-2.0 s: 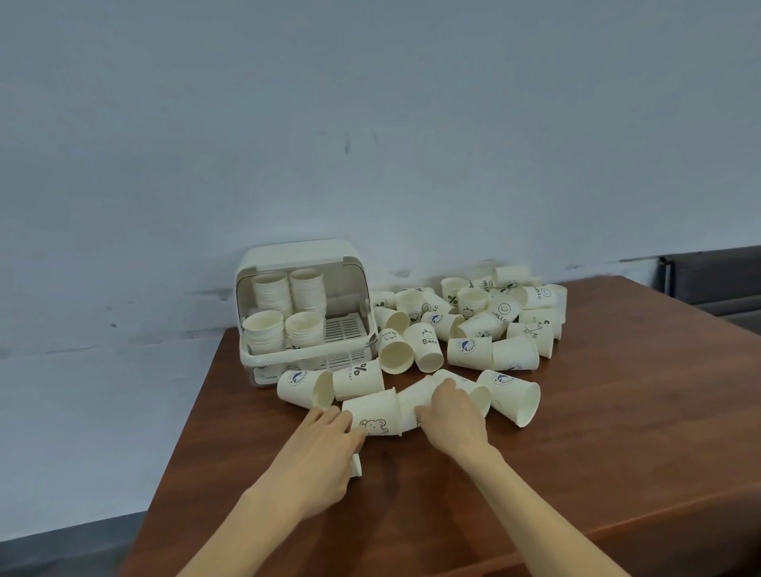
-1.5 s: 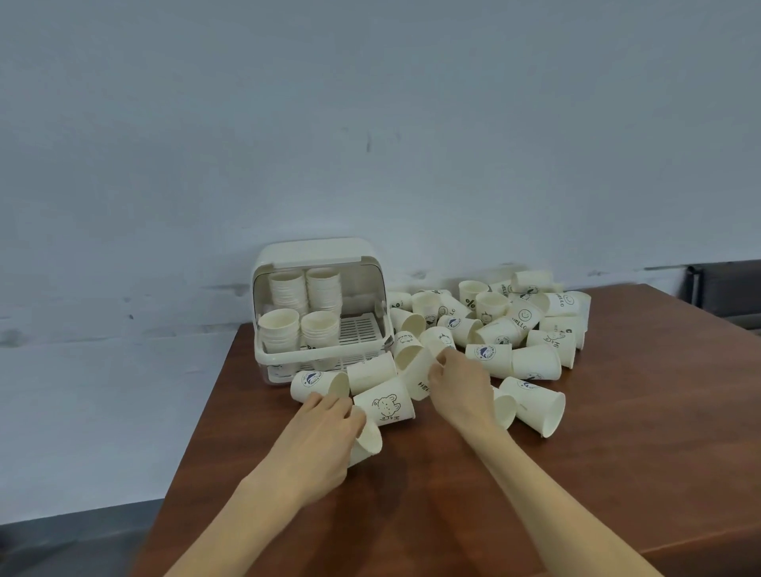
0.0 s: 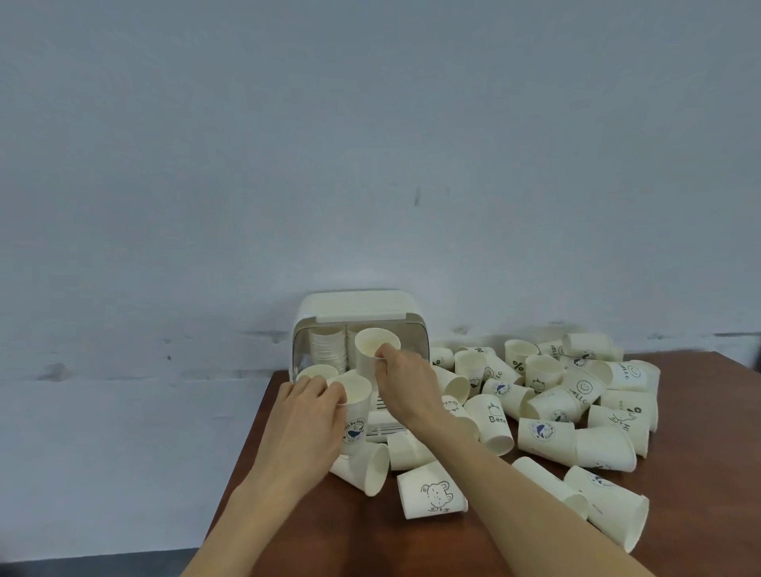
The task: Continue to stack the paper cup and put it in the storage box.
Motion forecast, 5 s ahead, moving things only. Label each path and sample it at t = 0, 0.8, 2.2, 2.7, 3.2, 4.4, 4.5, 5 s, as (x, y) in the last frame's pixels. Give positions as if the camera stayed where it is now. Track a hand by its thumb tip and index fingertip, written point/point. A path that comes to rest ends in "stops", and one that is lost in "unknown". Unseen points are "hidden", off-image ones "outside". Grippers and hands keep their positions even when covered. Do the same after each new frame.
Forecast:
paper cup with blue logo: (353, 410) (321, 348) hidden hidden hidden hidden hidden hidden
white paper cup with black print: (375, 353) (357, 375) hidden hidden hidden hidden hidden hidden
paper cup with blue logo: (605, 449) (605, 449) (605, 449) (605, 449) (617, 448) (645, 420) (651, 417) (557, 380)
paper cup with rabbit drawing: (620, 427) (620, 427) (620, 427) (620, 427) (620, 427) (665, 441) (672, 439) (621, 397)
left hand: (338, 406)/(339, 412) (302, 349)/(305, 347) (526, 451)/(519, 416) (633, 448)/(622, 420) (638, 455)/(631, 437) (642, 442)/(647, 430) (639, 464)/(648, 443) (553, 413)/(564, 407)
right hand: (385, 359)/(384, 366) (376, 391)/(368, 382) (575, 429)/(557, 405) (705, 458)/(690, 444) (654, 463)/(645, 457) (678, 470)/(670, 462) (683, 469)/(673, 458) (659, 429)/(648, 420)

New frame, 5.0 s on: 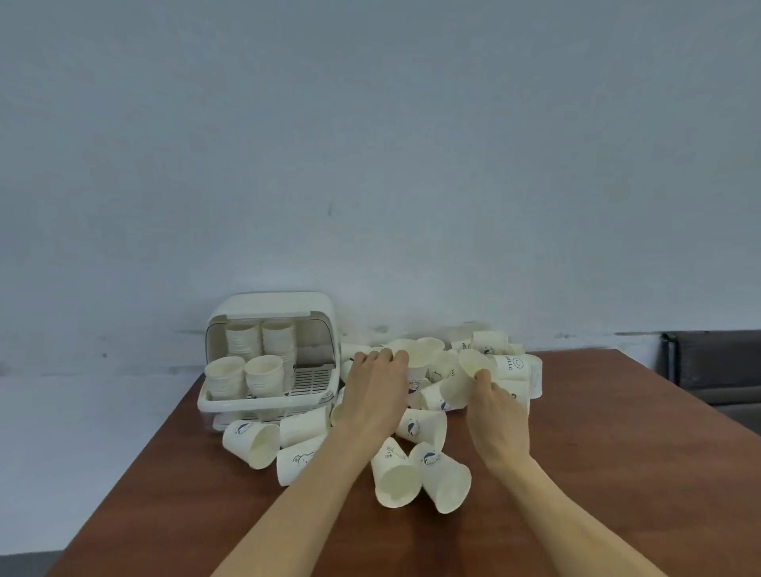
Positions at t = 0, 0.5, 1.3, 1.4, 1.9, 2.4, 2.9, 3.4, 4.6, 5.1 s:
paper cup with blue logo: (408, 363) (272, 349) (206, 337) (208, 337) (215, 342) (214, 335) (223, 364) hidden hidden hidden
paper cup with rabbit drawing: (465, 377) (313, 342) (254, 353) (253, 358) (257, 362) (257, 362) (257, 362) hidden hidden hidden
paper cup with mouse drawing: (300, 460) (300, 460) (300, 460) (300, 460) (300, 460) (300, 460) (300, 460) (300, 460) (292, 466) (291, 433)
left hand: (392, 388)/(399, 382) (256, 347)/(261, 348) (187, 337)/(193, 340) (189, 336)/(195, 339) (198, 341)/(203, 342) (198, 344)/(204, 342) (205, 390)/(217, 359) (231, 402)/(238, 387) (241, 456)/(265, 420) (235, 444)/(240, 429)
right hand: (488, 402)/(480, 396) (339, 344)/(332, 345) (273, 350)/(268, 350) (274, 359)/(270, 361) (270, 377)/(265, 363) (270, 382)/(264, 363) (267, 393)/(264, 379) (279, 397)/(274, 384) (320, 444)/(322, 451) (307, 414)/(307, 423)

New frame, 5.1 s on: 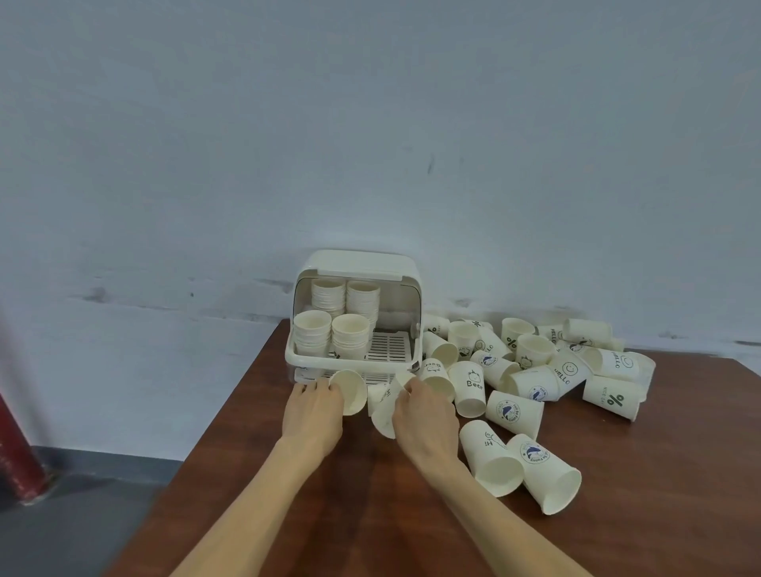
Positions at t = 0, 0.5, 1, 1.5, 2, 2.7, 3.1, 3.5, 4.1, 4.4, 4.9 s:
paper cup with blue logo: (342, 393) (326, 359) (310, 306) (313, 287) (313, 301) (315, 307) (314, 322) hidden hidden hidden hidden
paper cup with mouse drawing: (390, 404) (370, 313) (352, 298) (353, 314) (350, 323) (350, 323) (350, 323) hidden hidden hidden hidden
paper cup with percent sign: (377, 399) (377, 399) (377, 399) (377, 399) (377, 399) (377, 399) (377, 399) (377, 399) (377, 399) (390, 389) (433, 390)
left hand: (329, 405)/(332, 390) (325, 370)/(321, 377) (302, 313)/(296, 322) (306, 288)/(301, 294) (303, 312)/(303, 316) (301, 312)/(301, 311) (312, 340)/(302, 307) (346, 360)/(344, 332) (405, 404)/(423, 375) (401, 405)/(411, 394) (426, 399)/(426, 383)
right hand: (410, 388)/(407, 396) (384, 317)/(382, 321) (375, 308)/(367, 302) (376, 327)/(367, 322) (363, 358)/(363, 319) (365, 358)/(367, 314) (364, 358)/(366, 322) (384, 369)/(382, 333) (447, 426)/(446, 388) (454, 432)/(458, 389) (489, 434)/(484, 402)

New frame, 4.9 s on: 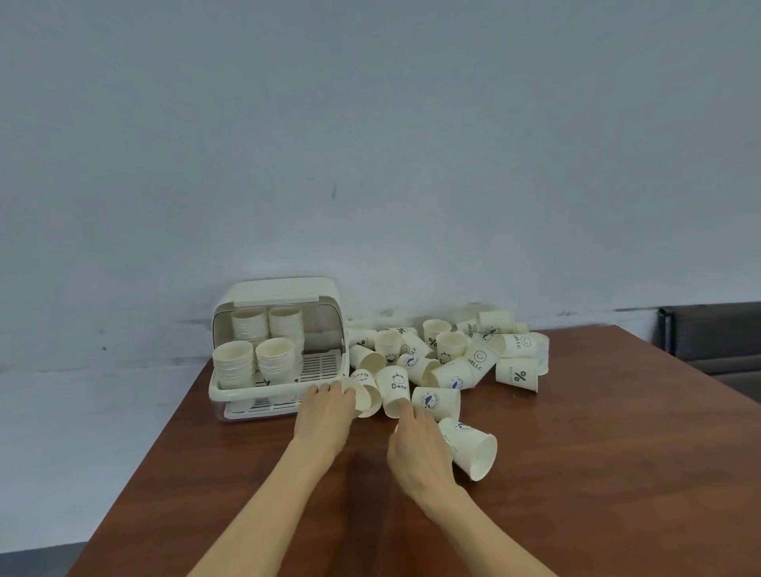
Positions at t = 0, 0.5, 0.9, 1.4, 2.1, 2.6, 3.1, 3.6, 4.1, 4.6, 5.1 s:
paper cup with percent sign: (350, 396) (406, 382) (411, 380) (415, 387) (379, 375) (297, 360) (223, 340) (219, 320) (226, 322) (231, 337) (232, 348)
paper cup with blue logo: (468, 447) (460, 437) (457, 439) (472, 435) (440, 370) (354, 363) (288, 324) (271, 348) stops
left hand: (347, 406)/(347, 391) (395, 394)/(397, 378) (392, 391)/(402, 377) (401, 393)/(406, 381) (369, 387)/(373, 375) (289, 369)/(289, 367) (207, 342)/(208, 342) (205, 327)/(206, 330) (213, 331)/(214, 331) (212, 345)/(221, 336) (230, 374)/(221, 337)
right hand: (402, 426)/(397, 398) (467, 454)/(478, 442) (470, 452)/(487, 448) (486, 450)/(479, 447) (447, 400)/(440, 388) (367, 383)/(359, 374) (302, 335)/(298, 329) (288, 354)/(282, 352) (287, 377)/(281, 341) stops

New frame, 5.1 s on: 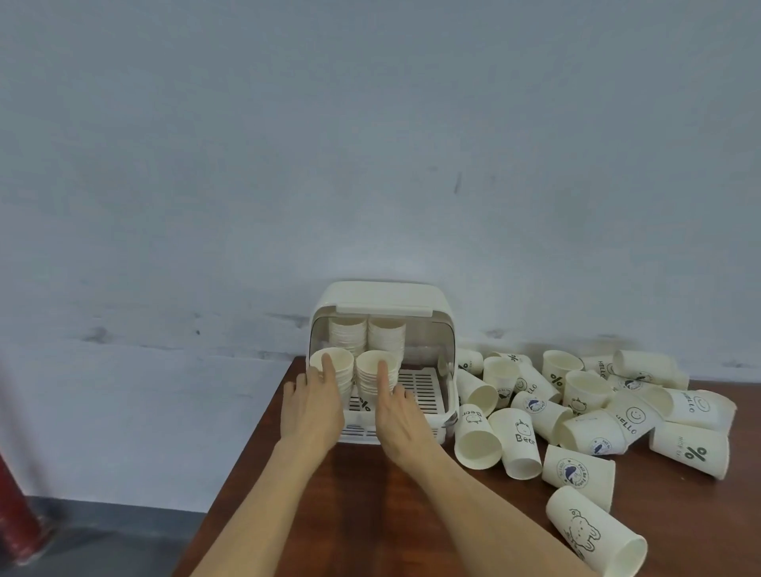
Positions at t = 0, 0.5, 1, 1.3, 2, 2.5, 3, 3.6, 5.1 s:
paper cup with cartoon animal: (596, 532) (596, 532) (596, 532) (623, 553) (591, 522) (582, 508) (517, 440) (368, 365) (335, 360)
paper cup with blue logo: (579, 476) (579, 476) (579, 476) (579, 476) (577, 463) (579, 446) (530, 389) (417, 352) (374, 361)
left hand: (330, 394)/(323, 348) (429, 429)/(430, 404) (568, 538)/(575, 513) (606, 557)/(630, 540) (572, 540)/(576, 508) (555, 510)/(557, 483) (506, 440)/(499, 430) (362, 369)/(353, 368) (346, 377)/(321, 359)
right hand: (392, 410)/(388, 357) (484, 410)/(478, 381) (612, 453)/(609, 440) (618, 475)/(617, 471) (615, 487)/(611, 483) (609, 457)/(597, 456) (564, 399)/(550, 391) (434, 352)/(430, 363) (396, 401)/(393, 353)

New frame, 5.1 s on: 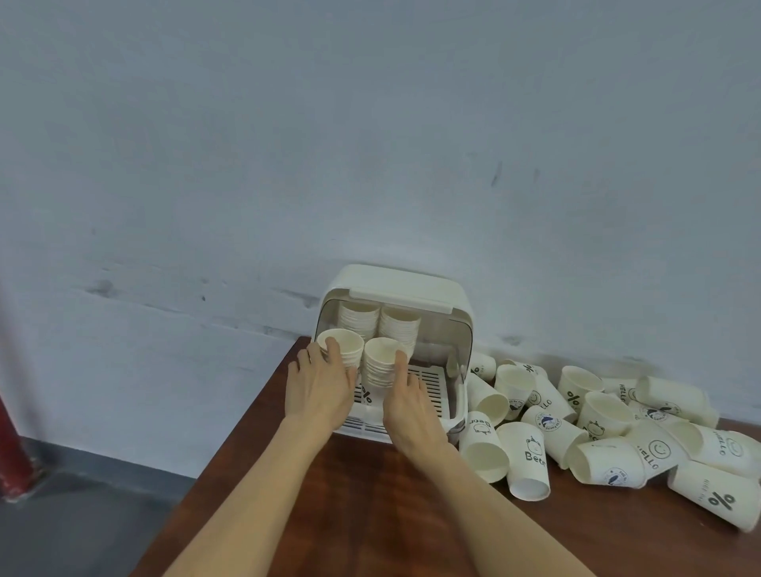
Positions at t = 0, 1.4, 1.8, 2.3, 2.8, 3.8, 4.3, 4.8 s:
stack of white paper cups: (342, 358) (388, 365) (388, 365) (393, 365) (442, 369) (443, 380) stops
stack of white paper cups: (380, 368) (430, 360) (432, 352) (446, 343) stops
left hand: (351, 366)/(327, 344) (404, 383)/(367, 340) (399, 388)/(365, 339) (402, 389)/(373, 340) (451, 393)/(426, 352) (466, 466)/(447, 430) (517, 514)/(502, 475) (508, 503)/(502, 473)
right hand: (401, 399)/(405, 347) (417, 371)/(452, 360) (420, 360)/(442, 357) (453, 378)/(450, 382) (499, 405)/(496, 409) (585, 508)/(576, 504) (629, 559)/(608, 543) (567, 469)/(561, 463)

